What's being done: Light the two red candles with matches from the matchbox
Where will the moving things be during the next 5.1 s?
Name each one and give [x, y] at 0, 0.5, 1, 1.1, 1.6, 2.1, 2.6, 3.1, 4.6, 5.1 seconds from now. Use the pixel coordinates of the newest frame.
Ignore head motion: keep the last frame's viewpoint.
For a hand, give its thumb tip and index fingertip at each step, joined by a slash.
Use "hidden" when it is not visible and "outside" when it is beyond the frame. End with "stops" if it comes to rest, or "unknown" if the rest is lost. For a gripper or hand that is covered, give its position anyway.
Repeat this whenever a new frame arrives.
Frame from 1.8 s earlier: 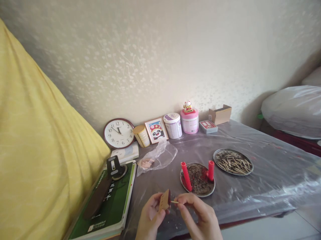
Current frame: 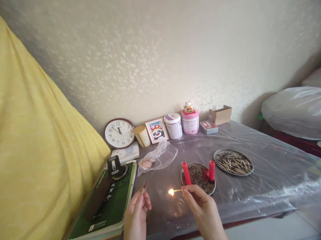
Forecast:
wooden match: [178, 191] [179, 190] [181, 189] [181, 188] [186, 184] [187, 184] [187, 183] [189, 181] [192, 162] [190, 162]
right hand: [184, 191]/[181, 194] [186, 188]/[183, 193] [188, 186]/[187, 195] [189, 186]/[188, 194] [193, 183]/[190, 187] [195, 183]/[191, 186] [194, 182]/[193, 186] [196, 179]/[195, 186] [200, 164]/[198, 166] [197, 164]/[196, 168]

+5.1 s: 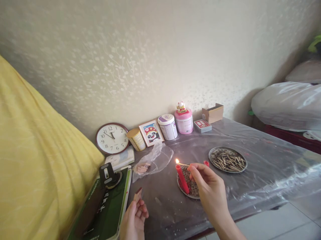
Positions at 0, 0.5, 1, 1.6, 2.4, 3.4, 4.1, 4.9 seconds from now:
wooden match: [183, 165] [183, 164] [184, 164] [202, 160] [213, 162] stops
right hand: [190, 166]/[190, 169] [190, 166]/[189, 169] [191, 165]/[190, 169] [211, 163]/[209, 166] [220, 163]/[218, 168] stops

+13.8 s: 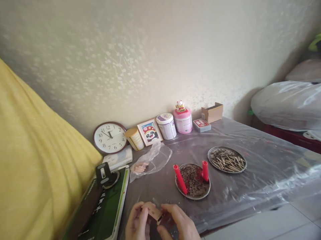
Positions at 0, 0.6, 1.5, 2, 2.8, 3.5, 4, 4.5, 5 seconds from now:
wooden match: hidden hidden hidden hidden [167, 209] [168, 200] [165, 202] [165, 210] [168, 200]
left hand: [145, 205]/[143, 206] [150, 206]/[148, 195] [150, 202]/[148, 195] [154, 204]/[153, 197] [156, 204]/[154, 197] [150, 202]/[149, 195] [157, 206]/[153, 197] [159, 208]/[154, 196] [156, 207]/[156, 200]
right hand: [166, 229]/[159, 210] [171, 217]/[163, 201] [175, 215]/[166, 200] [175, 209]/[169, 212] [176, 209]/[170, 214] [171, 203]/[172, 211] [170, 205]/[170, 211] [172, 211]/[170, 213] [176, 204]/[171, 208]

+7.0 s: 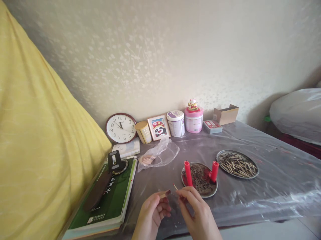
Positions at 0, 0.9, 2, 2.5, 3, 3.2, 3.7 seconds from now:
small brown matchbox: [164, 195] [167, 196] [169, 200] [169, 200] [168, 200] [172, 215] [145, 186]
wooden match: [176, 189] [177, 194] [178, 195] [178, 194] [177, 201] [179, 192] [181, 189]
left hand: [159, 195]/[167, 194] [163, 196]/[171, 195] [164, 203]/[172, 199] [165, 205]/[172, 198] [165, 207]/[171, 200] [164, 218]/[170, 201] [140, 189]/[146, 183]
right hand: [181, 199]/[176, 195] [179, 195]/[176, 193] [182, 193]/[181, 192] [183, 195]/[181, 196] [182, 205]/[178, 206] [184, 191]/[182, 193] [187, 188]/[186, 193]

